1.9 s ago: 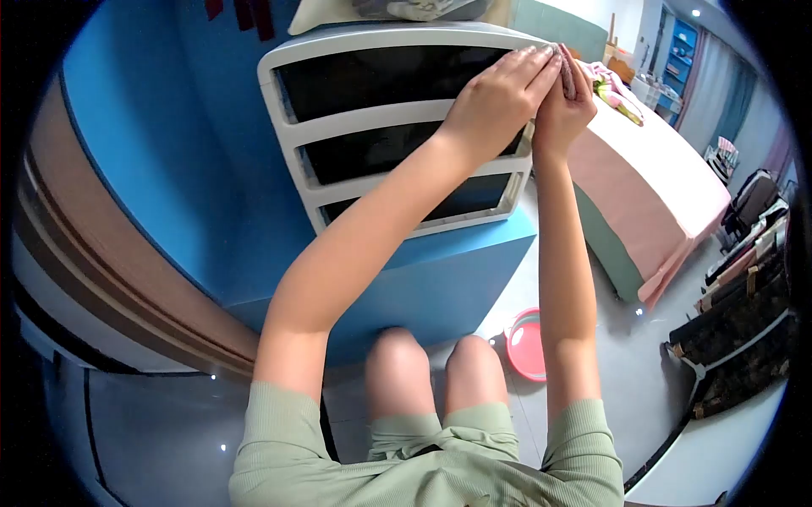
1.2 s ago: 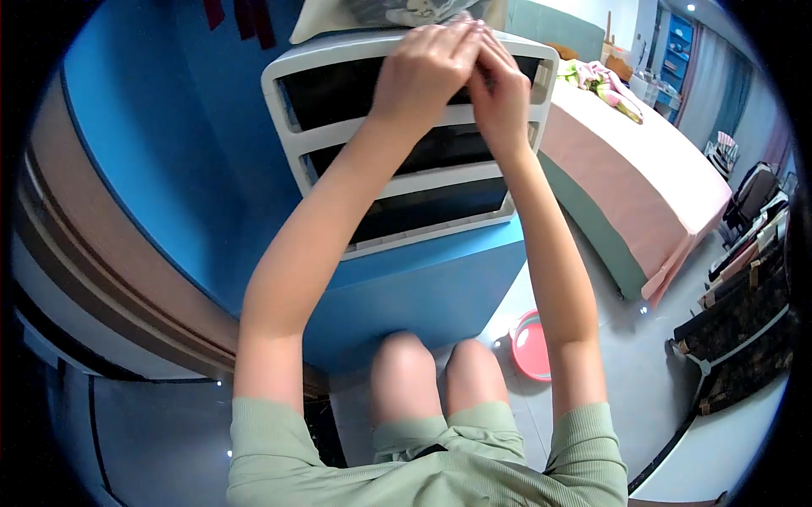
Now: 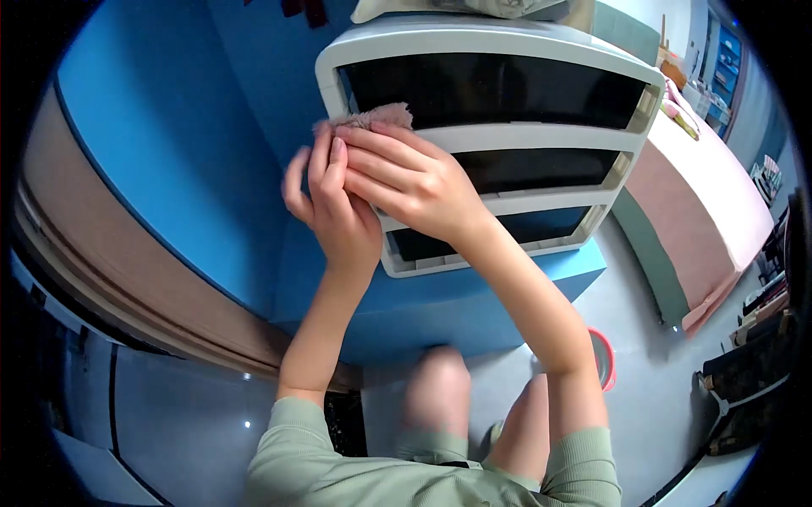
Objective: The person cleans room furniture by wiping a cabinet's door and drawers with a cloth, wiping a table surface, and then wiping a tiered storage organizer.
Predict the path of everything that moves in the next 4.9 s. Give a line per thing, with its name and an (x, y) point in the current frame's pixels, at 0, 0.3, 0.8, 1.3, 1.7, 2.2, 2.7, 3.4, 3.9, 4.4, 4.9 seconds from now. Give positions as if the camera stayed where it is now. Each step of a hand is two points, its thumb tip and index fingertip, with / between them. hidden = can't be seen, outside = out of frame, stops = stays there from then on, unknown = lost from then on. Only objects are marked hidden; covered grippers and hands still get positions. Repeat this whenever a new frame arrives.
small pink cloth: (368, 123) (480, 79) (478, 70) (486, 70) (626, 92) (628, 114) (628, 133) (577, 113) (389, 116) (350, 215) (406, 212)
left hand: (354, 170)/(346, 138) (454, 141)/(467, 89) (485, 148)/(478, 79) (489, 153)/(491, 79) (599, 157)/(626, 94) (668, 141)/(690, 92) (635, 195)/(654, 152) (596, 191)/(614, 133) (433, 174)/(416, 120) (406, 255)/(365, 220) (467, 245)/(443, 206)
right hand: (366, 184)/(347, 165) (478, 132)/(466, 109) (488, 125)/(475, 107) (496, 129)/(482, 103) (623, 133)/(613, 108) (672, 116)/(674, 99) (628, 169)/(637, 158) (589, 166)/(594, 145) (427, 180)/(415, 149) (392, 255)/(382, 245) (455, 241)/(446, 221)

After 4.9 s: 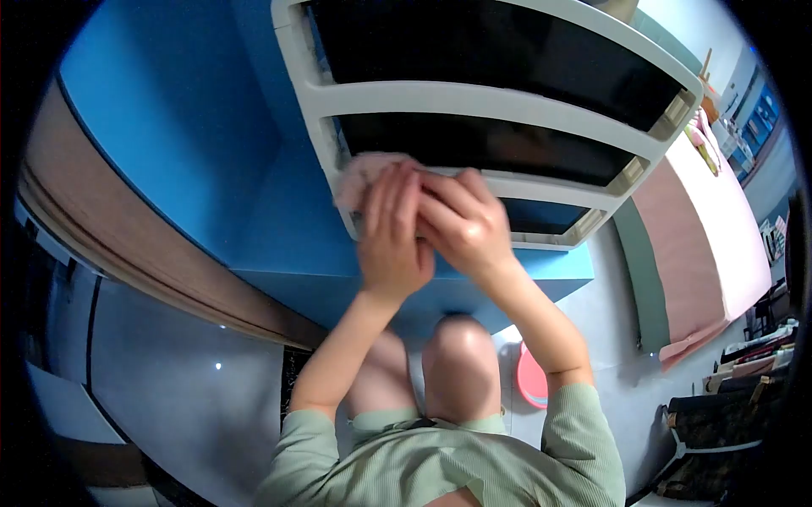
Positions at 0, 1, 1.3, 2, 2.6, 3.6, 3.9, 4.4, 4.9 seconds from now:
small pink cloth: (370, 175) (491, 171) (578, 183) (603, 199) (593, 206) (497, 232) (445, 229) (391, 229) (373, 230)
left hand: (436, 224)/(412, 174) (516, 220)/(537, 182) (586, 233)/(617, 202) (589, 248)/(612, 217) (570, 258)/(599, 223) (491, 290)/(498, 246) (445, 292)/(446, 245) (400, 286)/(395, 240) (379, 292)/(377, 245)
right hand: (423, 215)/(414, 191) (520, 222)/(530, 198) (591, 227)/(605, 210) (609, 233)/(624, 209) (607, 232)/(616, 218) (512, 266)/(511, 242) (466, 260)/(458, 239) (412, 268)/(403, 240) (391, 261)/(382, 241)

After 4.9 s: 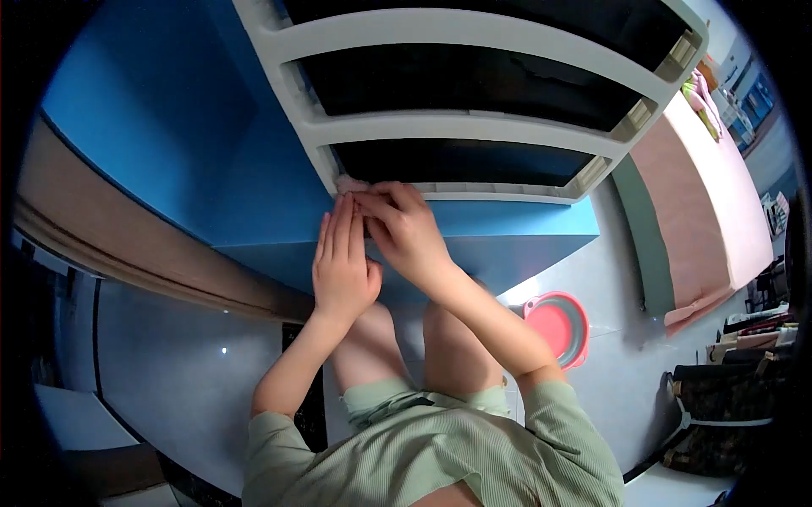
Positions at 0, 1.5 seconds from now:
small pink cloth: (353, 188) (332, 199)
left hand: (365, 255)/(358, 204) (317, 214)/(318, 174)
right hand: (374, 220)/(362, 198) (329, 214)/(335, 169)

